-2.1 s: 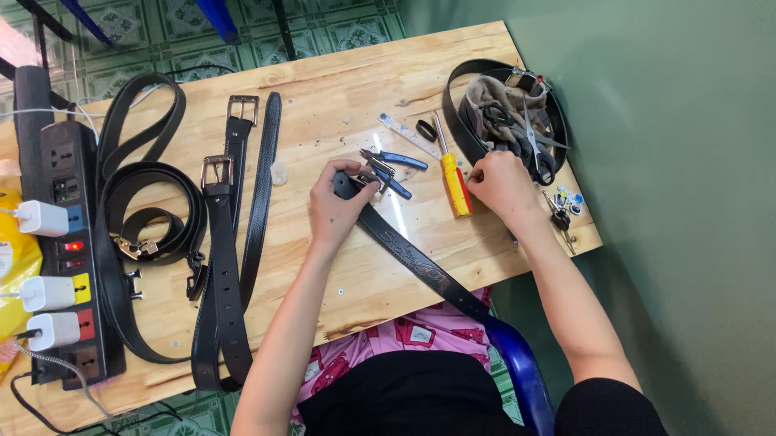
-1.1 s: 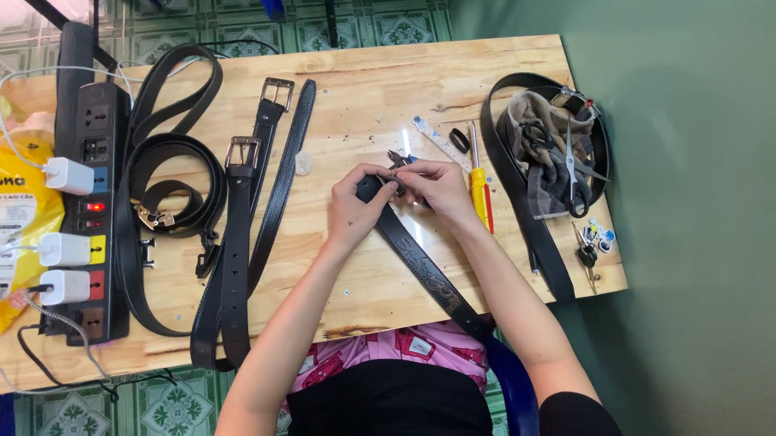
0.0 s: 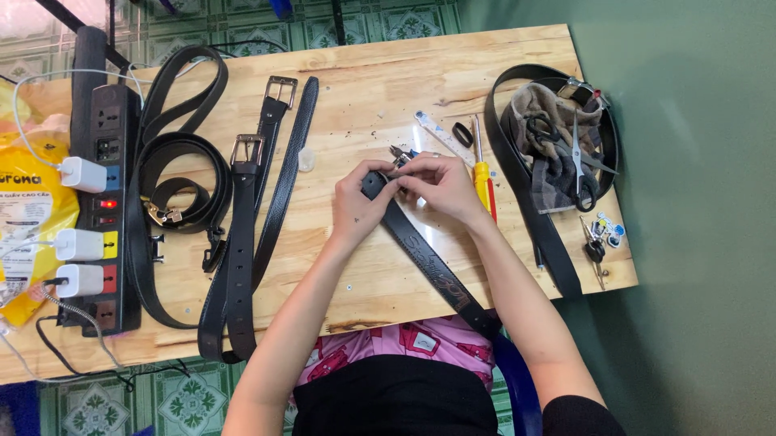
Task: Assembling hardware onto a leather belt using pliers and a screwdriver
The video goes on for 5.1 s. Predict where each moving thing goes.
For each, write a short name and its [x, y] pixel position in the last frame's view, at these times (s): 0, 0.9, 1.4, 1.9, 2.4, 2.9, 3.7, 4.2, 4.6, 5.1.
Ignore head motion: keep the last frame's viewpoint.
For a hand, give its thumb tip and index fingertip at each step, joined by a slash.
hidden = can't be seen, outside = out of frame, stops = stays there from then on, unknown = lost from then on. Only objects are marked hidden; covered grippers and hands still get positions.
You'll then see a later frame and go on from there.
black leather belt strap with lettering: [428, 262] [427, 261] [432, 267] [439, 266] [438, 260] [415, 275] [416, 278] [410, 283] [411, 276] [417, 272]
silver belt buckle: hidden [385, 175] [411, 168] [420, 169] [432, 179] [426, 196] [429, 198] [431, 199] [421, 184] [426, 147]
small black leather tab: [373, 184] [392, 169] [412, 164] [425, 165] [430, 165] [408, 180] [410, 184] [411, 190] [399, 168] [394, 166]
left hand: [397, 182]/[392, 168] [400, 182]/[387, 157] [407, 220]/[373, 193] [398, 234]/[389, 199] [399, 187]/[392, 170] [410, 186]/[407, 160] [406, 184]/[400, 168] [410, 197]/[406, 176] [397, 183]/[389, 164] [398, 181]/[393, 166]
right hand: [398, 182]/[395, 171] [402, 171]/[400, 163] [427, 146]/[422, 144] [439, 142]/[428, 143] [417, 149]/[417, 155] [410, 170]/[413, 177] [417, 164]/[413, 178] [422, 155]/[411, 182] [429, 155]/[411, 152] [421, 164]/[425, 125]

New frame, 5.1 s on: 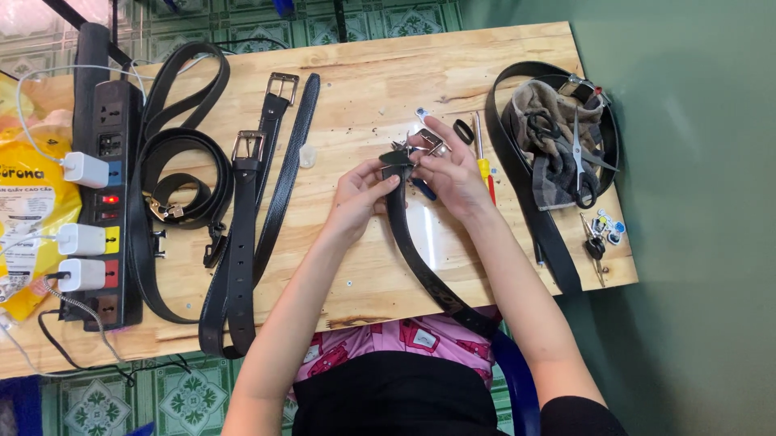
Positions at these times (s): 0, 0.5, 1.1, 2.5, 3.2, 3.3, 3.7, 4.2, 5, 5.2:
black leather belt strap with lettering: [418, 268] [417, 273] [425, 267] [424, 269] [426, 266] [426, 267] [429, 265] [440, 257] [439, 257] [448, 257]
silver belt buckle: [427, 143] [404, 153] [395, 161] [390, 160] [390, 159] [390, 159] [391, 160] [390, 163] [388, 168] [387, 158]
small black leather tab: [395, 162] [410, 179] [397, 174] [399, 184] [399, 180] [399, 180] [398, 171] [399, 167] [395, 169] [408, 175]
left hand: [400, 178]/[395, 162] [420, 197]/[410, 172] [410, 188]/[398, 177] [413, 200]/[391, 179] [410, 194]/[388, 176] [410, 194]/[390, 175] [410, 192]/[389, 172] [409, 183]/[401, 172] [405, 187]/[394, 174] [409, 192]/[395, 177]
right hand: [422, 160]/[427, 121] [416, 155]/[416, 126] [421, 175]/[410, 133] [405, 169]/[403, 157] [412, 158]/[409, 139] [412, 161]/[410, 138] [405, 177]/[405, 140] [412, 169]/[419, 133] [412, 167]/[408, 146] [405, 168]/[408, 147]

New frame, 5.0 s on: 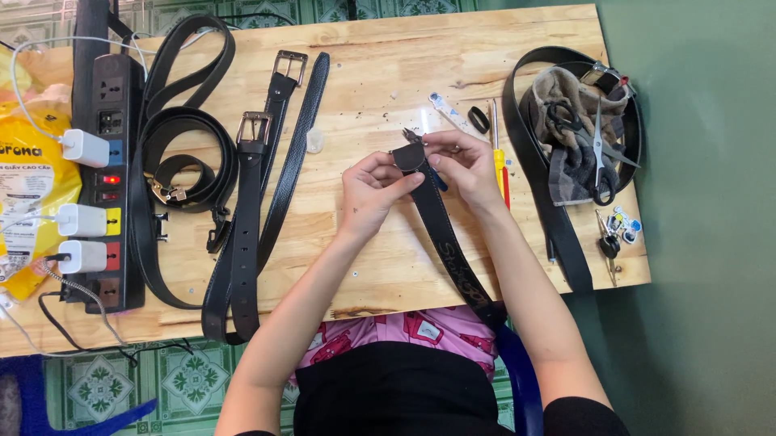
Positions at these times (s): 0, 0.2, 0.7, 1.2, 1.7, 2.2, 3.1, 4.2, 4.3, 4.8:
silver belt buckle: [401, 157] [401, 146] [410, 152] [412, 154] [416, 158] [420, 162] [421, 162] [420, 153] [421, 152] [413, 151]
small black leather tab: [409, 159] [422, 166] [430, 162] [425, 163] [417, 161] [422, 156] [421, 155] [429, 173] [429, 173] [422, 162]
left hand: [419, 178]/[407, 164] [422, 184]/[408, 167] [415, 178]/[420, 166] [416, 170]/[421, 165] [424, 172]/[422, 161] [430, 182]/[428, 171] [433, 187]/[425, 177] [432, 190]/[424, 163] [431, 191]/[424, 163] [427, 182]/[418, 160]
right hand: [427, 157]/[424, 135] [419, 158]/[423, 136] [433, 155]/[439, 137] [425, 153]/[431, 137] [420, 152]/[426, 128] [432, 145]/[432, 146] [429, 146]/[431, 149] [443, 135]/[439, 143] stops

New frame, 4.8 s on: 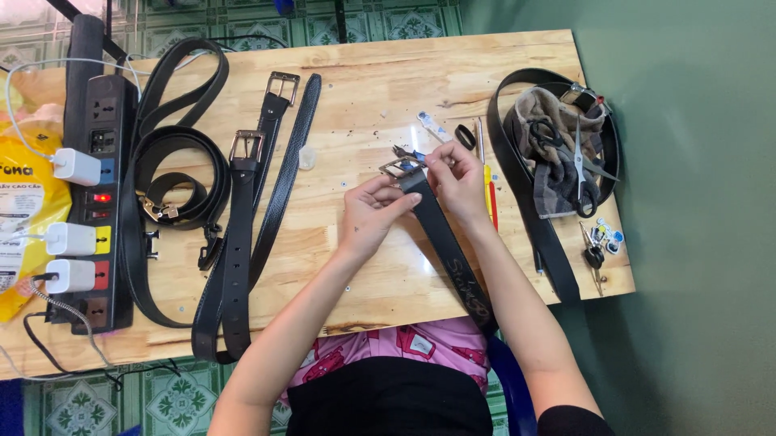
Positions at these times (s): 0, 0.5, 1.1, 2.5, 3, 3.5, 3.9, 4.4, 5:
black leather belt strap with lettering: [450, 256] [423, 243] [424, 242] [424, 247] [424, 248] [424, 248] [425, 249] [428, 250] [432, 254]
silver belt buckle: [401, 168] [357, 140] [369, 139] [364, 151] hidden hidden hidden hidden [377, 163]
small black leather tab: [411, 179] [357, 139] [370, 146] [371, 148] [372, 150] [370, 156] [370, 156] [368, 156] [391, 164]
left hand: [416, 198]/[406, 177] [367, 160]/[357, 148] [360, 158]/[366, 149] [384, 177]/[373, 153] [385, 177]/[373, 154] [381, 165]/[372, 155] [381, 166]/[372, 154] [379, 166]/[372, 153] [401, 177]/[390, 163]
right hand: [429, 154]/[428, 162] [397, 191]/[397, 187] [397, 190]/[393, 179] [398, 191]/[390, 180] [396, 192]/[389, 180] [392, 191]/[386, 179] [391, 191]/[385, 177] [391, 193]/[387, 179] [396, 184]/[401, 166]

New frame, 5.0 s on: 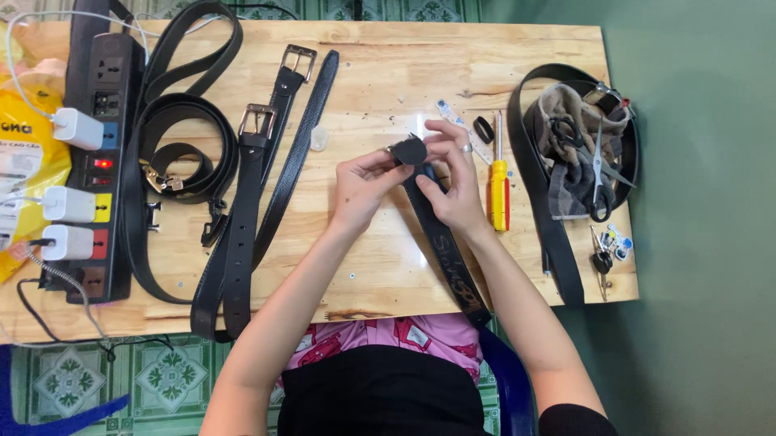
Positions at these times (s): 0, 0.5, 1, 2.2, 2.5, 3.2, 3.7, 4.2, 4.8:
silver belt buckle: [395, 149] [412, 156] stops
small black leather tab: [410, 151] [413, 145] [411, 144] [411, 148] [410, 148] [410, 150] [413, 164] [415, 156] [419, 168]
left hand: [419, 166]/[409, 150] [427, 179]/[418, 162] [429, 179]/[420, 165] [427, 182]/[418, 169] [428, 182]/[421, 169] [426, 182]/[423, 168] [426, 182]/[422, 170] [429, 186]/[425, 174] [432, 184]/[427, 173]
right hand: [414, 172]/[420, 155] [421, 184]/[415, 140] [423, 185]/[416, 137] [424, 190]/[417, 140] [425, 190]/[416, 140] [427, 190]/[419, 135] [460, 182]/[462, 135] [444, 177]/[422, 148] [435, 157]/[427, 148]

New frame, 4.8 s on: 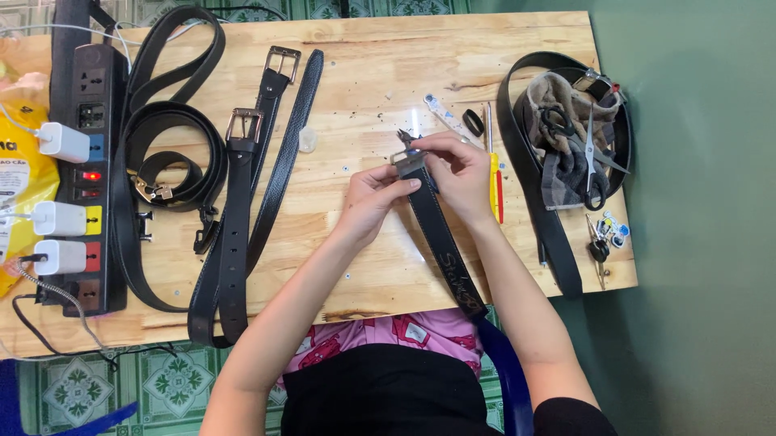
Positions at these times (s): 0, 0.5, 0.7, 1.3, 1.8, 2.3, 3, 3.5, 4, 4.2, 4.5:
black leather belt strap with lettering: [444, 246] [442, 246] [443, 247] [439, 245] [428, 245] [427, 244] [432, 248] [437, 255] [441, 267] [452, 289] [468, 321]
silver belt buckle: [405, 155] [416, 147] [426, 140] [462, 110] [432, 112] stops
small black leather tab: [409, 165] [412, 171] [412, 169] [391, 152] [364, 136] [360, 128] [344, 133] [352, 143] [331, 146] [331, 146] [383, 196]
left hand: [423, 181]/[417, 170] [422, 183]/[408, 143] [420, 185]/[412, 159] [406, 167]/[396, 148] [366, 138]/[365, 134] [359, 137]/[366, 140] [349, 138]/[342, 127] [345, 150]/[347, 127] [322, 139]/[319, 120] [337, 153]/[347, 137] [390, 192]/[398, 184]
right hand: [424, 153]/[415, 144] [428, 146]/[427, 149] [440, 143]/[440, 144] [438, 140]/[431, 125] [387, 190]/[384, 144] [382, 194]/[377, 137] [393, 184]/[387, 147] [380, 196]/[384, 161] [384, 202]/[384, 167] [398, 202]/[398, 173] [423, 199]/[414, 188]

